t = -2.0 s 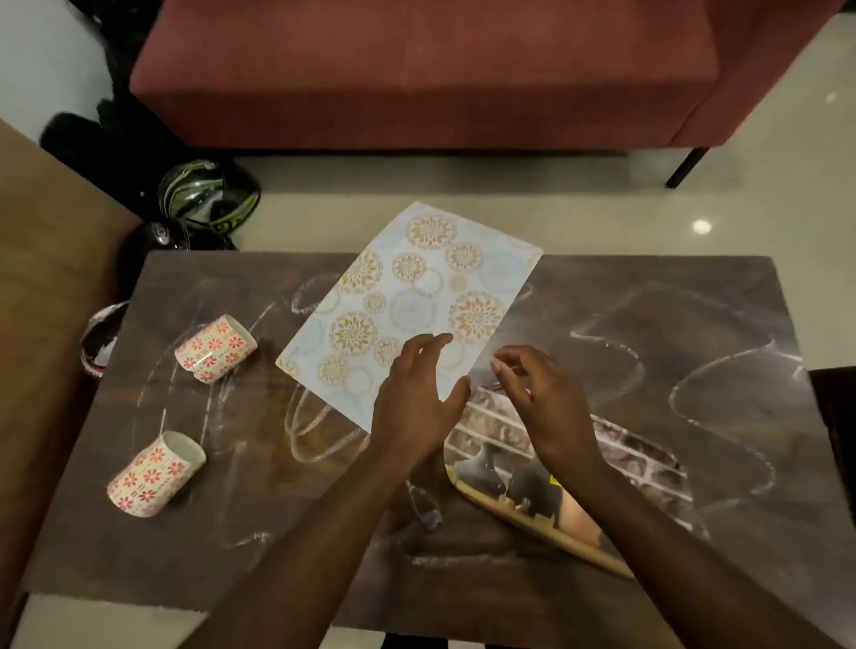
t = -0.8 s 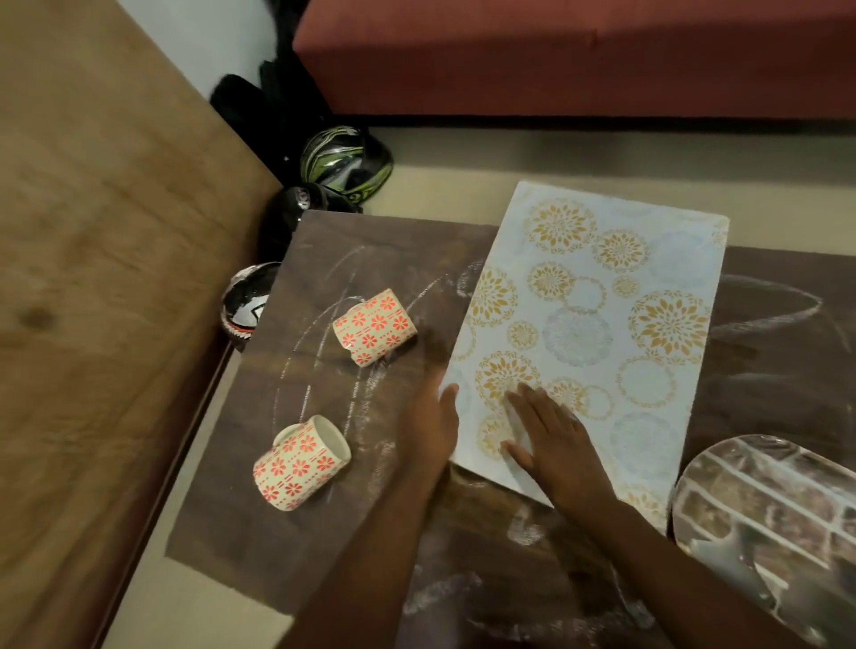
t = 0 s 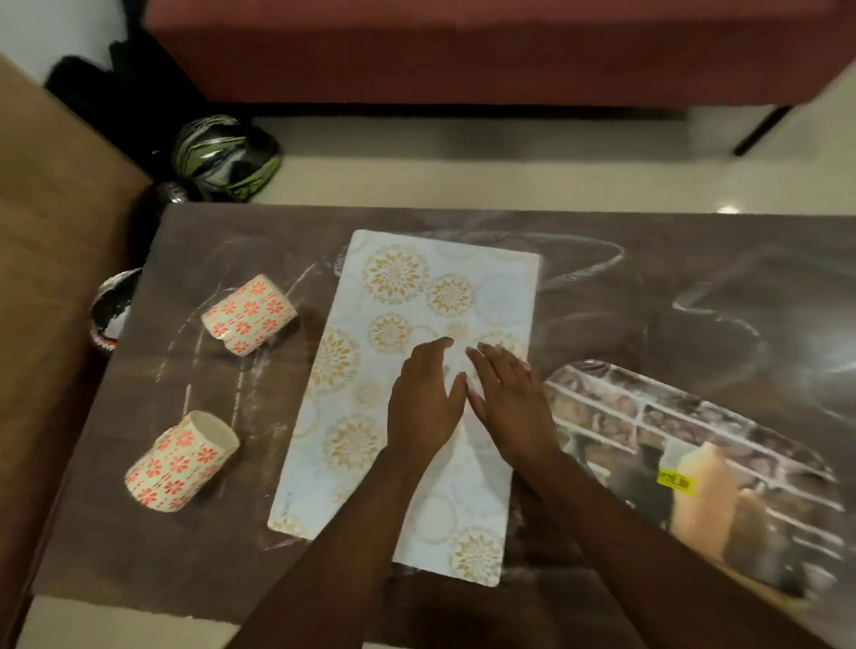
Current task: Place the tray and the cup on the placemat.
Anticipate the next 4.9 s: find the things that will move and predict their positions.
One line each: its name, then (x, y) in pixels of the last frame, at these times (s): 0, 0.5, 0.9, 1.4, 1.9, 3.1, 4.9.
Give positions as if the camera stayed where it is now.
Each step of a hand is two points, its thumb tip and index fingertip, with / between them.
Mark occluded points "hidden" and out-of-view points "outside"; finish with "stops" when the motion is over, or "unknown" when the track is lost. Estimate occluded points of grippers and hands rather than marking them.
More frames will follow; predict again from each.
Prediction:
pale blue placemat with gold floral pattern: (408, 399) (408, 399) (408, 399) (408, 399) (408, 399) (408, 399) (371, 391)
oval printed serving tray: (689, 475) (660, 476) (532, 382) (430, 367) (422, 371) (422, 371) (367, 376)
cream mug with red flowers: (249, 314) (249, 314) (249, 314) (249, 314) (249, 314) (425, 298) (396, 307)
cream mug with red flowers: (182, 460) (182, 460) (182, 460) (182, 460) (187, 445) (344, 379) (350, 389)
left hand: (464, 372)/(450, 338) (579, 393)/(568, 396) (416, 406)/(413, 410) (378, 472)/(372, 474) (234, 438)/(190, 381) (387, 377)/(387, 343) (258, 367)/(268, 371)
right hand: (473, 388)/(477, 352) (651, 454)/(661, 414) (517, 408)/(519, 367) (405, 406)/(392, 374) (298, 353)/(273, 315) (400, 331)/(428, 260) (235, 345)/(259, 306)

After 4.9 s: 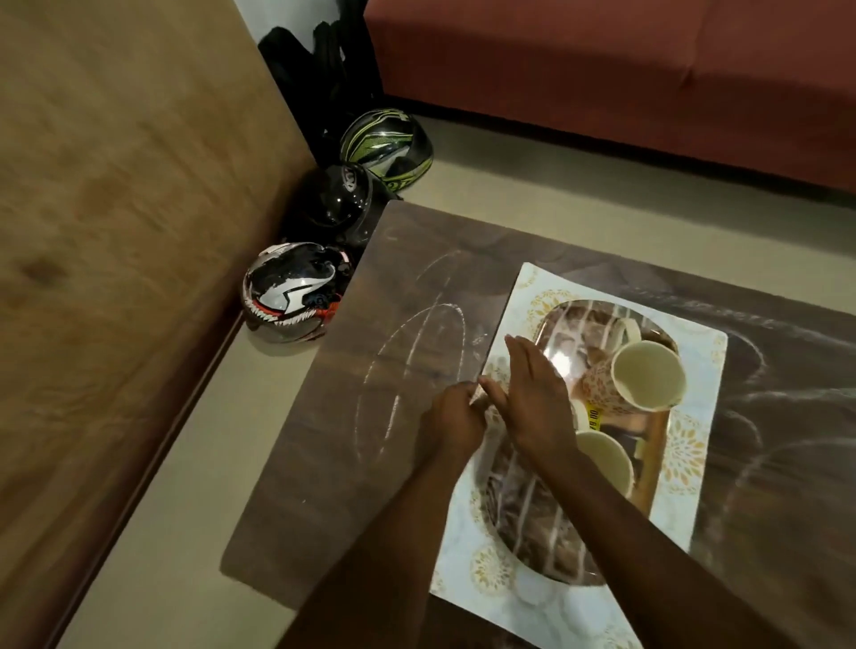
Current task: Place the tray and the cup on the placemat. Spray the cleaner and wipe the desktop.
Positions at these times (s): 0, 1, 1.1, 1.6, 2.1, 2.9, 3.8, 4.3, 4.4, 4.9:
pale blue placemat with gold floral pattern: (584, 458) (403, 421) (423, 390) (423, 390) hidden hidden hidden hidden hidden hidden
oval printed serving tray: (582, 439) (401, 392) (409, 375) (409, 375) hidden hidden hidden hidden hidden hidden
cream mug with red flowers: (638, 376) (438, 330) (433, 327) (433, 327) hidden hidden hidden hidden hidden hidden
cream mug with red flowers: (598, 462) (375, 411) (376, 407) hidden hidden hidden hidden hidden hidden hidden
left hand: (479, 403)/(483, 408) (320, 338)/(310, 330) (345, 301)/(343, 292) outside outside outside outside outside outside outside
right hand: (475, 378)/(502, 341) (406, 387)/(404, 372) (469, 407)/(463, 391) outside outside outside outside outside outside outside

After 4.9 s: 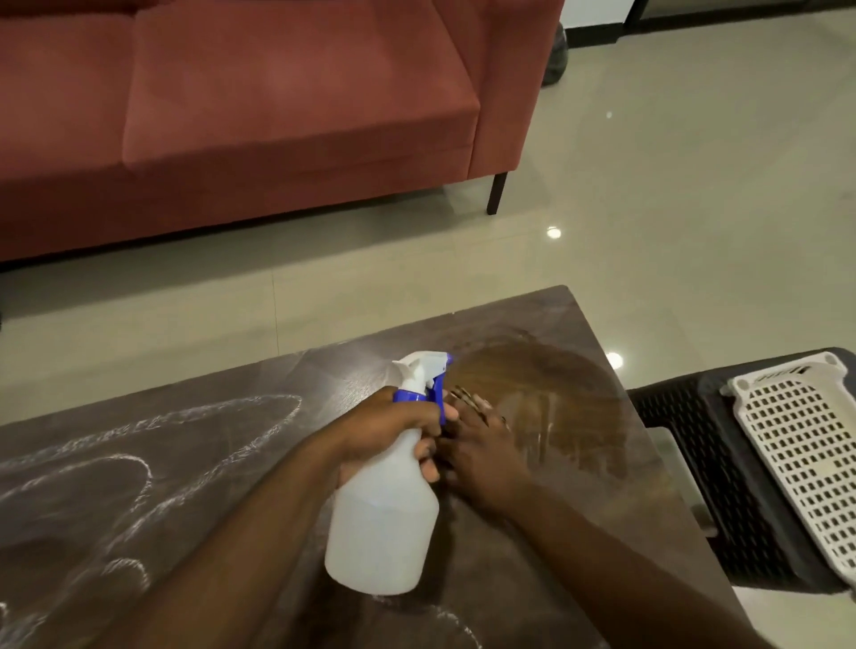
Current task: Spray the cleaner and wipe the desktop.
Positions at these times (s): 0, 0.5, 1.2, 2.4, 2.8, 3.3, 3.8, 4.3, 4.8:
white spray bottle with blue trigger: (388, 491) (390, 465) (412, 465) (456, 525) (484, 556) (504, 618) outside outside outside
brown checkered cloth: (468, 412) (505, 366) (491, 330) (630, 469) (641, 506) (666, 558) outside outside (606, 648)
left hand: (437, 429)/(458, 423) (447, 407)/(470, 406) (465, 414)/(486, 399) (540, 485)/(552, 478) (576, 521)/(592, 517) (609, 607)/(622, 598) outside outside outside
right hand: (434, 459)/(427, 434) (495, 363)/(501, 348) (472, 357)/(476, 330) (643, 495)/(645, 453) (650, 534)/(645, 498) (642, 610)/(658, 560) outside outside outside

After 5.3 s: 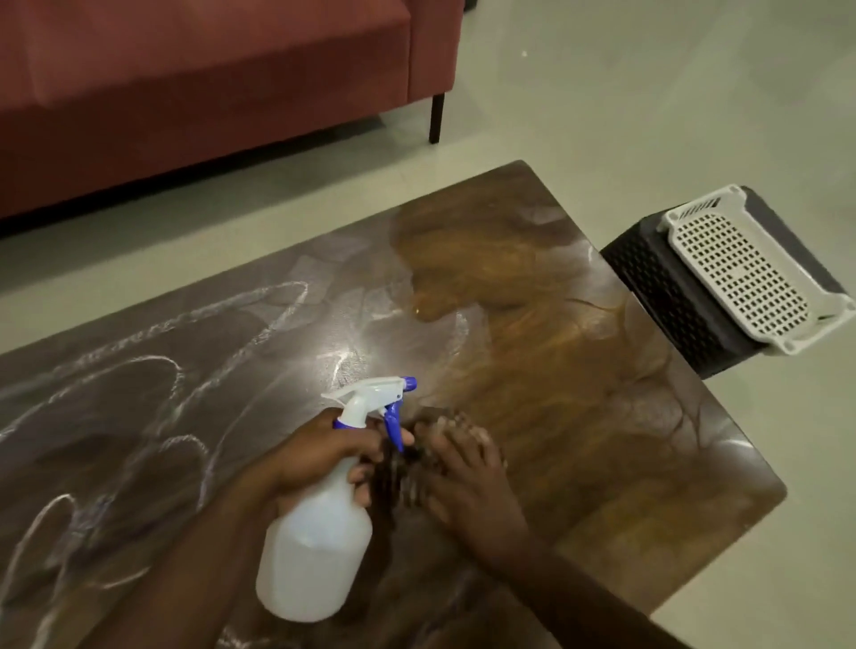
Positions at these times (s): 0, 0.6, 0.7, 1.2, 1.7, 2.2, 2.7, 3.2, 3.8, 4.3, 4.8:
white spray bottle with blue trigger: (325, 514) (281, 424) (275, 407) (290, 346) (265, 343) (232, 404) (203, 477) (224, 519) (274, 576) outside outside
brown checkered cloth: (431, 455) (457, 344) (475, 268) (380, 235) (371, 240) (392, 216) (311, 257) (347, 416) (467, 484) (547, 502) (468, 575)
left hand: (378, 460)/(410, 450) (330, 366)/(363, 364) (325, 355)/(357, 355) (331, 293)/(360, 296) (294, 291)/(316, 291) (267, 344)/(280, 349) (237, 404)/(259, 403) (269, 445)/(292, 441) (327, 500)/(347, 496) (373, 590)/(388, 569) outside/(349, 632)
right hand: (439, 487)/(416, 451) (460, 344)/(447, 313) (468, 285)/(470, 259) (379, 262)/(373, 243) (363, 259)/(353, 236) (370, 231)/(374, 210) (297, 270)/(300, 254) (368, 449)/(340, 420) (469, 501)/(448, 458) (536, 528)/(529, 481) (440, 646)/(420, 596)

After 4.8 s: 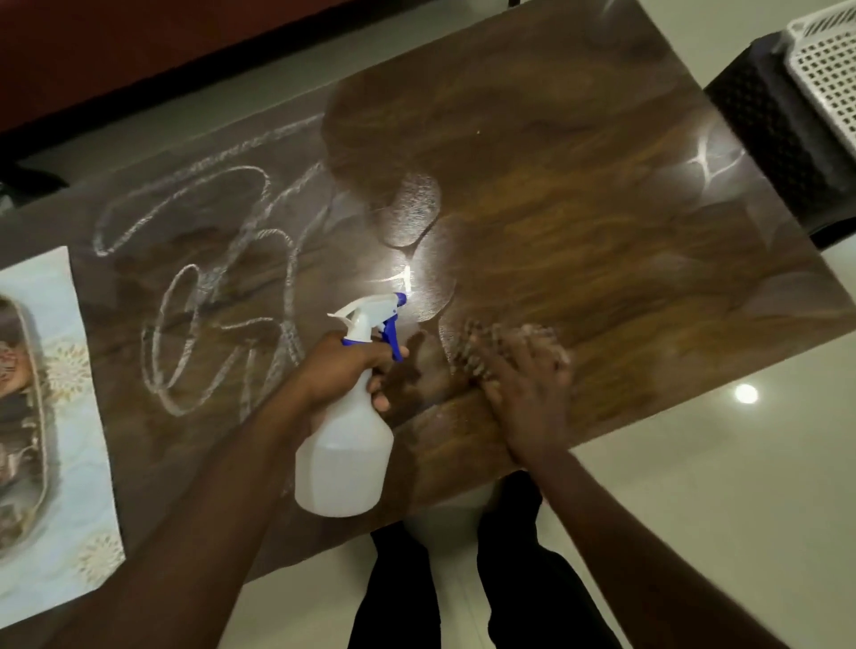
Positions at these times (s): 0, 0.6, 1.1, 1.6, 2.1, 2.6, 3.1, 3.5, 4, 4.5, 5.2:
white spray bottle with blue trigger: (348, 422) (250, 465) (200, 448) (168, 386) (179, 305) (198, 254) (199, 225) (192, 236) (156, 267) (102, 321) (69, 334)
brown checkered cloth: (503, 353) (390, 437) (344, 307) (325, 225) (272, 257) (304, 173) (303, 83) (308, 79) (227, 125) (181, 222) (179, 158)
left hand: (381, 371)/(400, 365) (274, 408)/(299, 397) (231, 388)/(255, 375) (196, 322)/(217, 320) (210, 251)/(224, 251) (219, 200)/(243, 203) (216, 172)/(242, 176) (207, 180)/(233, 186) (168, 215)/(196, 215) (112, 266)/(136, 264) (77, 279)/(81, 275)
right hand: (473, 405)/(459, 361) (409, 438)/(382, 410) (343, 324)/(336, 293) (304, 260)/(312, 233) (267, 284)/(244, 256) (310, 176)/(289, 150) (287, 98)/(291, 78) (285, 86)/(302, 73) (209, 158)/(207, 139) (171, 234)/(170, 217) (152, 169)/(171, 154)

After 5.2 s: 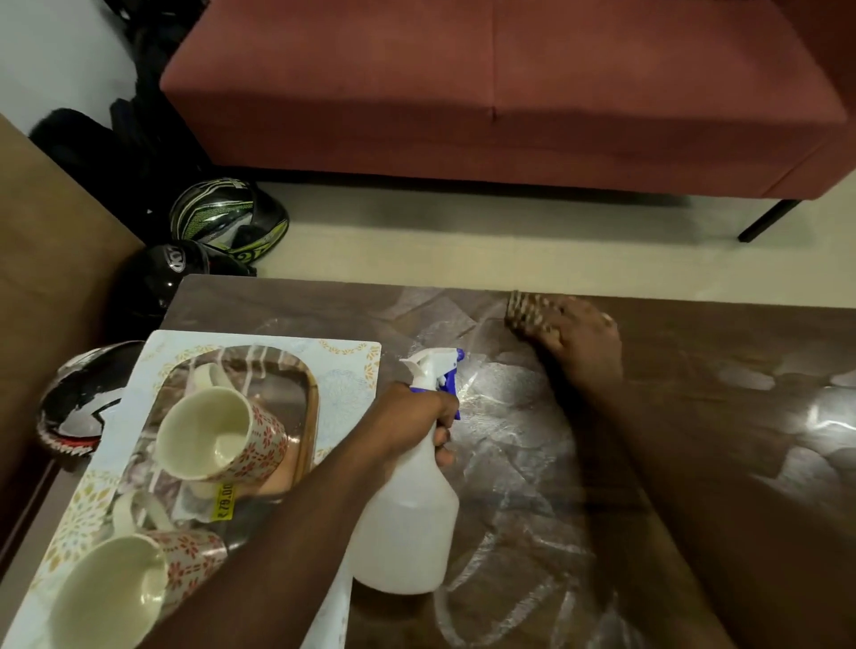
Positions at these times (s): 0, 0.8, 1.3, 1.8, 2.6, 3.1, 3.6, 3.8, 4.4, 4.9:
white spray bottle with blue trigger: (409, 488) (391, 521) (411, 619) outside outside outside outside outside outside outside
brown checkered cloth: (546, 316) (528, 363) (514, 462) (542, 635) outside outside outside outside outside (416, 576)
left hand: (442, 424)/(450, 422) (426, 458)/(438, 451) (450, 547)/(464, 539) outside/(529, 641) outside outside outside outside outside outside
right hand: (521, 318)/(528, 302) (510, 374)/(514, 351) (494, 486)/(493, 453) outside/(516, 643) outside outside outside outside outside/(415, 629) (396, 613)/(389, 560)

